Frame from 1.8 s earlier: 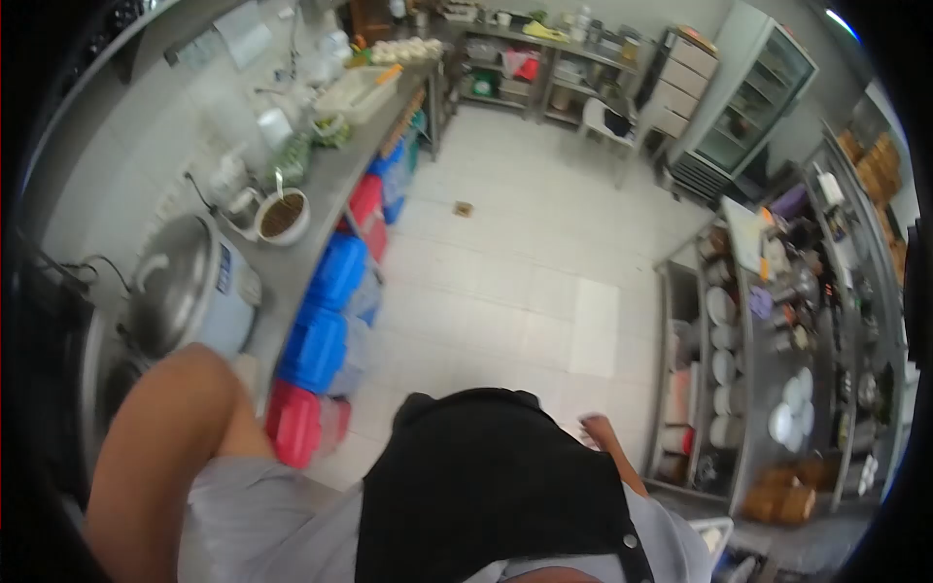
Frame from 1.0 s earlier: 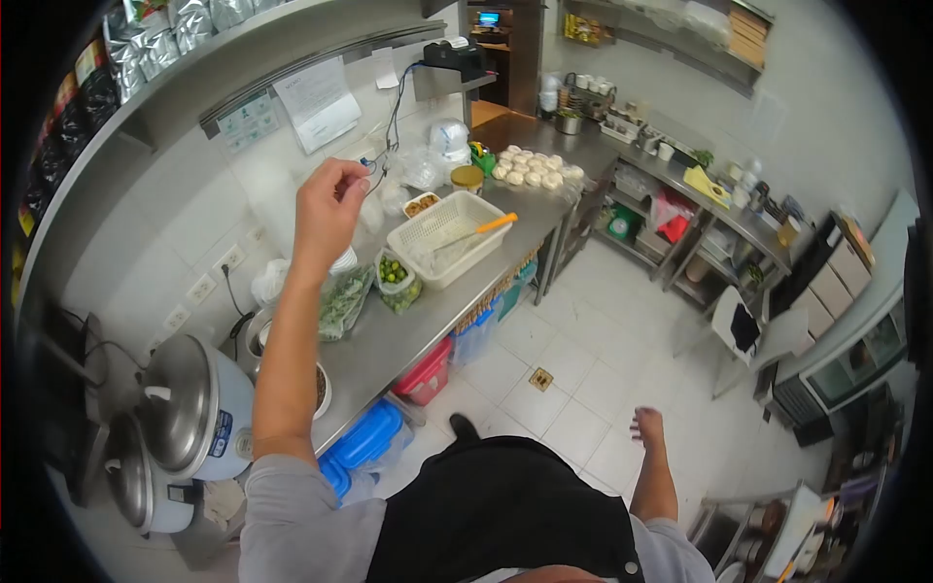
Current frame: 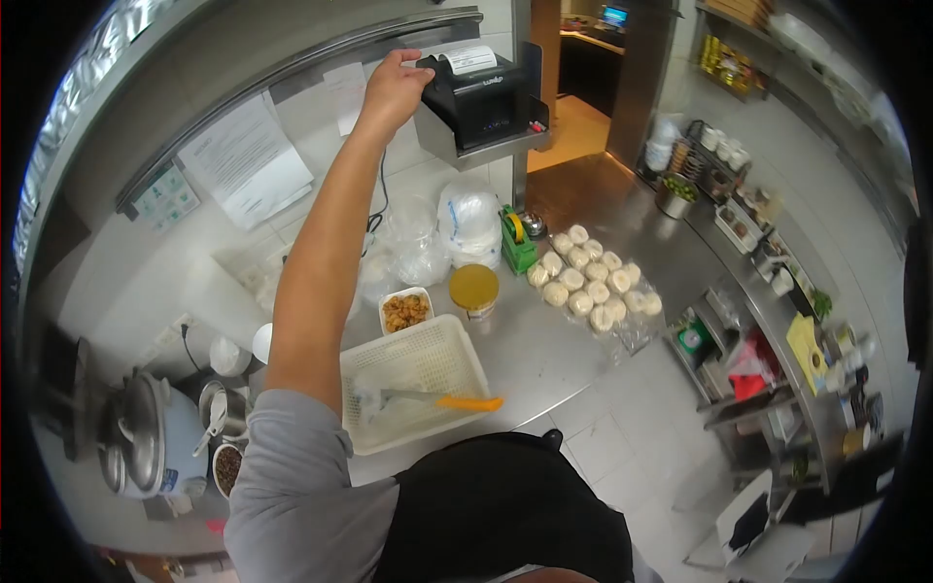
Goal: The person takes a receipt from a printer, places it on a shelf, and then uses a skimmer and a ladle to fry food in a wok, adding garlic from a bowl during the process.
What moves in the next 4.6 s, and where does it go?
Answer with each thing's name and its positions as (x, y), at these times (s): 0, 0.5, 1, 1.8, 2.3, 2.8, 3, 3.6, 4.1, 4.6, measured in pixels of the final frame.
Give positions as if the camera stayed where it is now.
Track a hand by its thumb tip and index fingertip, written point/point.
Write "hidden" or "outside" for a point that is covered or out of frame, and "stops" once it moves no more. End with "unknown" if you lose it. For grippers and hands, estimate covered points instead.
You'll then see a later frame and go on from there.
white paper receipt: (472, 60) (484, 51) (557, 230) (639, 370) (690, 333) (693, 298) (676, 320) (716, 321) (696, 385) (602, 567)
white paper receipt: hidden (482, 35) (558, 186) (679, 401) (752, 310) (812, 192) (836, 169) (844, 159) hidden hidden
left hand: (429, 70)/(417, 58) (472, 50)/(463, 32) (534, 254)/(540, 242) (636, 372)/(637, 367) (688, 331)/(677, 317) (693, 299)/(693, 291) (680, 323)/(674, 316) (721, 326)/(718, 316) (717, 393)/(714, 381) outside
right hand: (585, 506)/(591, 500) (664, 354)/(661, 353) (595, 263)/(576, 257) (675, 407)/(665, 398) (752, 317)/(748, 316) (816, 197)/(814, 201) (838, 174)/(837, 178) (842, 178)/(845, 185) (701, 376)/(696, 378) (610, 566)/(603, 566)

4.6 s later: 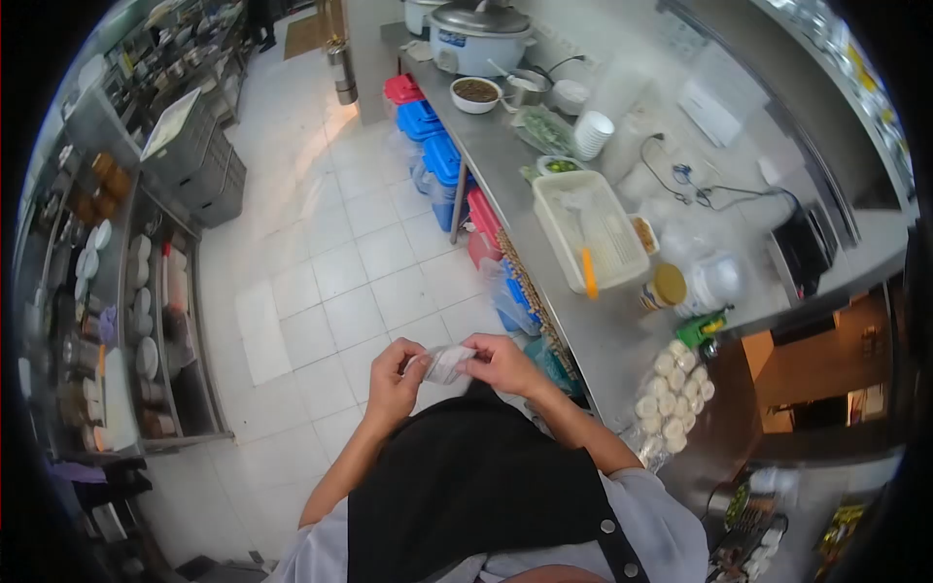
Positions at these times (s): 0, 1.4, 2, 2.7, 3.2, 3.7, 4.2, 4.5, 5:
white paper receipt: (446, 363) (262, 49) (244, 26) (234, 20) (216, 9) (181, 12) (174, 11) hidden hidden
left hand: (427, 362)/(425, 360) (270, 66)/(271, 64) (241, 46)/(242, 46) (219, 31)/(220, 30) (204, 48)/(202, 49) (185, 56)/(183, 57) (175, 67)/(174, 69) (156, 84)/(156, 85) (121, 114)/(120, 115)
right hand: (458, 363)/(455, 359) (287, 63)/(287, 65) (252, 36)/(250, 38) (244, 23)/(245, 25) (221, 10)/(220, 13) (183, 13)/(183, 15) (182, 16)/(178, 19) (157, 65)/(155, 68) (134, 96)/(134, 99)

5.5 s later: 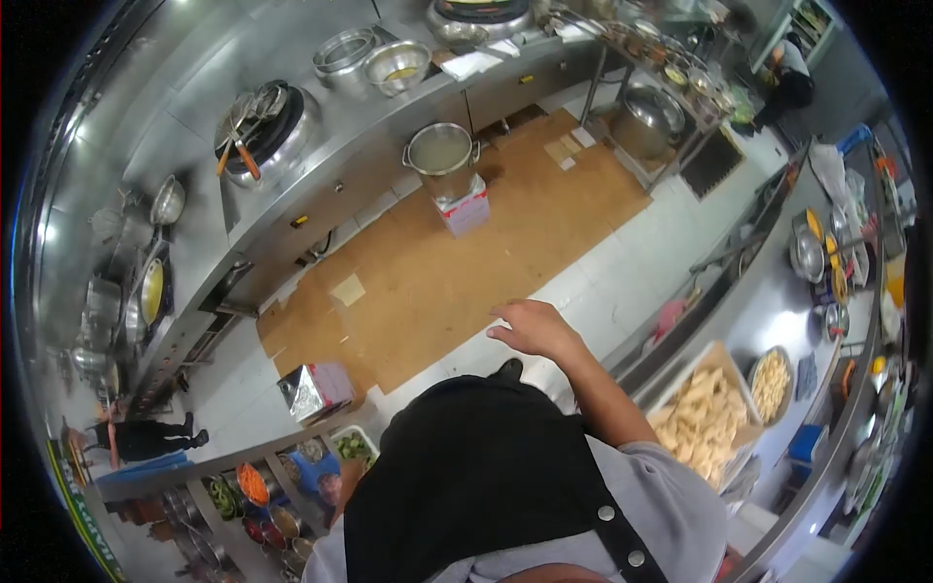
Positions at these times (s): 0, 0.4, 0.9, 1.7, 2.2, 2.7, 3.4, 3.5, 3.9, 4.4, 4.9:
perforated metal skimmer: hidden (461, 34) (461, 34) (463, 32) outside outside outside outside outside outside outside
left hand: (372, 455)/(370, 458) (388, 363)/(390, 371) (466, 97)/(469, 102) (502, 35)/(501, 39) outside outside outside outside outside outside outside
right hand: (495, 333)/(496, 314) (521, 192)/(525, 188) (575, 93)/(582, 95) (601, 27)/(605, 28) outside outside outside outside outside outside (594, 21)/(592, 12)

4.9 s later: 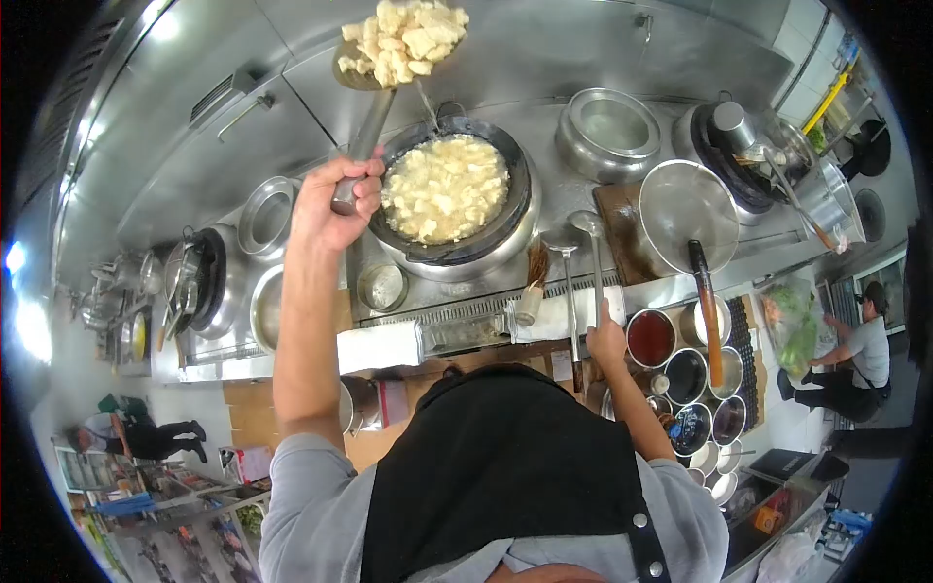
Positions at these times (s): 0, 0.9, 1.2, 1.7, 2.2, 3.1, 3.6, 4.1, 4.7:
perforated metal skimmer: (397, 45) (392, 118) (366, 144) (361, 164) (396, 112) (456, 329) outside outside outside
metal ladle with wooden handle: (586, 224) (572, 188) (429, 155) (496, 191) (533, 122) (359, 409) outside outside outside
batch of pale fried food pieces: (404, 41) (389, 116) (360, 143) (358, 164) (395, 108) (453, 344) outside outside outside
left hand: (358, 166)/(378, 152) (357, 228)/(375, 214) (335, 245)/(351, 231) (326, 265)/(340, 253) (350, 234)/(369, 215) (332, 400)/(366, 381) outside outside outside
right hand: (593, 331)/(609, 299) (587, 318)/(609, 291) (526, 276)/(542, 246) (577, 312)/(595, 283) (573, 281)/(593, 251) (430, 477)/(441, 450) outside outside outside

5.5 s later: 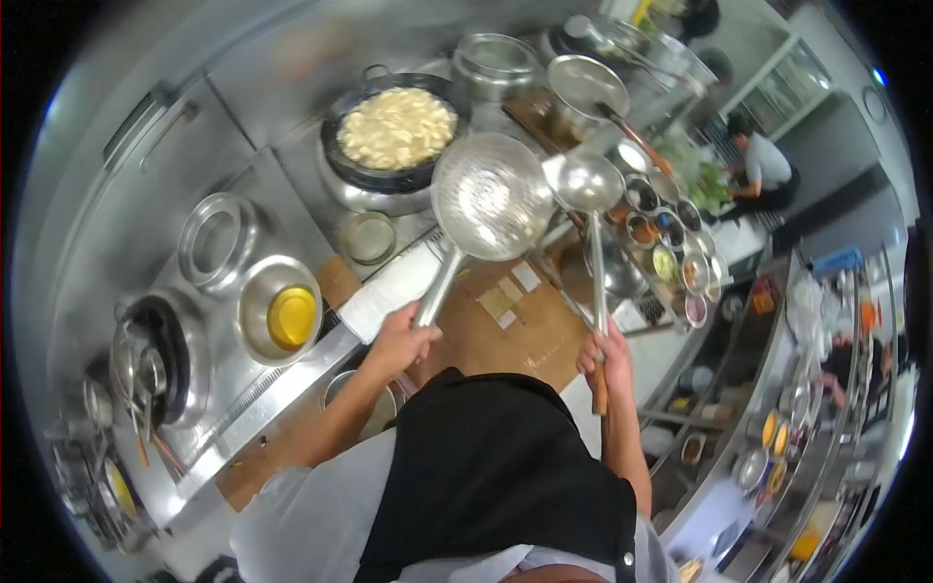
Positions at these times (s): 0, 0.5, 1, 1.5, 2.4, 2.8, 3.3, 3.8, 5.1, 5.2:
perforated metal skimmer: (491, 195) (335, 83) (363, 114) (387, 105) (368, 110) (380, 104) (369, 104) (392, 67) (349, 43) (346, 44)
metal ladle with wooden handle: (588, 182) (409, 73) (413, 79) (426, 92) (432, 88) (426, 92) (384, 66) (509, 92) (494, 107) (494, 107)
mesh strainer with wooden handle: (588, 87) (588, 87) (588, 87) (588, 87) (588, 87) (588, 87) (588, 87) (588, 87) (471, 50) (450, 56)
batch of pale fried food pieces: (395, 128) (395, 128) (395, 128) (405, 128) (371, 129) (391, 123) (381, 114) (383, 89) (343, 62) (342, 62)
left hand: (437, 332)/(436, 317) (330, 168)/(313, 164) (368, 184)/(358, 191) (408, 167)/(405, 172) (336, 181)/(333, 181) (387, 175)/(382, 176) (389, 173)/(385, 173) (397, 134)/(392, 134) (336, 110)/(340, 110) (332, 112)/(335, 113)
right hand: (598, 334)/(595, 310) (482, 116)/(469, 95) (498, 109)/(484, 92) (481, 143)/(472, 138) (495, 147)/(493, 125) (462, 156)/(458, 146) (464, 126)/(460, 101) (557, 158)/(554, 138) (522, 103)/(513, 94) (505, 101)/(499, 89)

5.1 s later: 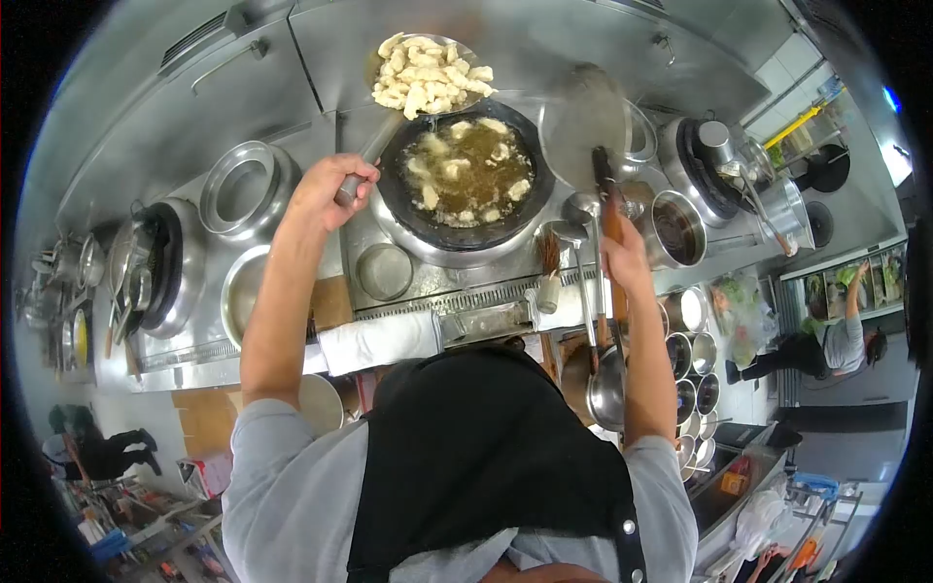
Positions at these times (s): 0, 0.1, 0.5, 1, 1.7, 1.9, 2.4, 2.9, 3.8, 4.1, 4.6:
perforated metal skimmer: (423, 74) (420, 72) (403, 71) (386, 78) (387, 94) (387, 95) (381, 96) (373, 99) (364, 99) (356, 115) (420, 156)
mesh strainer with wooden handle: (586, 128) (561, 120) (500, 117) (490, 123) (517, 158) (495, 166) (453, 162) (455, 161) (447, 155) (489, 147) (486, 102)
batch of pale fried food pieces: (429, 76) (426, 74) (408, 72) (390, 79) (391, 95) (390, 96) (386, 97) (379, 101) (370, 99) (359, 117) (426, 156)
small batch of pale fried food pieces: (465, 172) (465, 172) (465, 172) (465, 172) (465, 172) (450, 190) (423, 174) (421, 172) (424, 167) (464, 158) (463, 135)
left hand: (369, 168)/(377, 164) (364, 167)/(372, 164) (350, 171)/(348, 173) (337, 180)/(338, 179) (343, 190)/(340, 190) (344, 189)/(341, 190) (334, 197)/(337, 192) (332, 198)/(330, 200) (321, 208)/(321, 205) (321, 229)/(323, 225) (398, 267)/(399, 265)
right hand: (604, 241)/(602, 220) (588, 222)/(590, 200) (534, 202)/(533, 190) (541, 218)/(537, 205) (546, 251)/(545, 242) (521, 253)/(522, 249) (479, 242)/(479, 241) (484, 245)/(482, 244) (482, 237)/(483, 237) (524, 240)/(522, 235) (522, 232)/(523, 209)

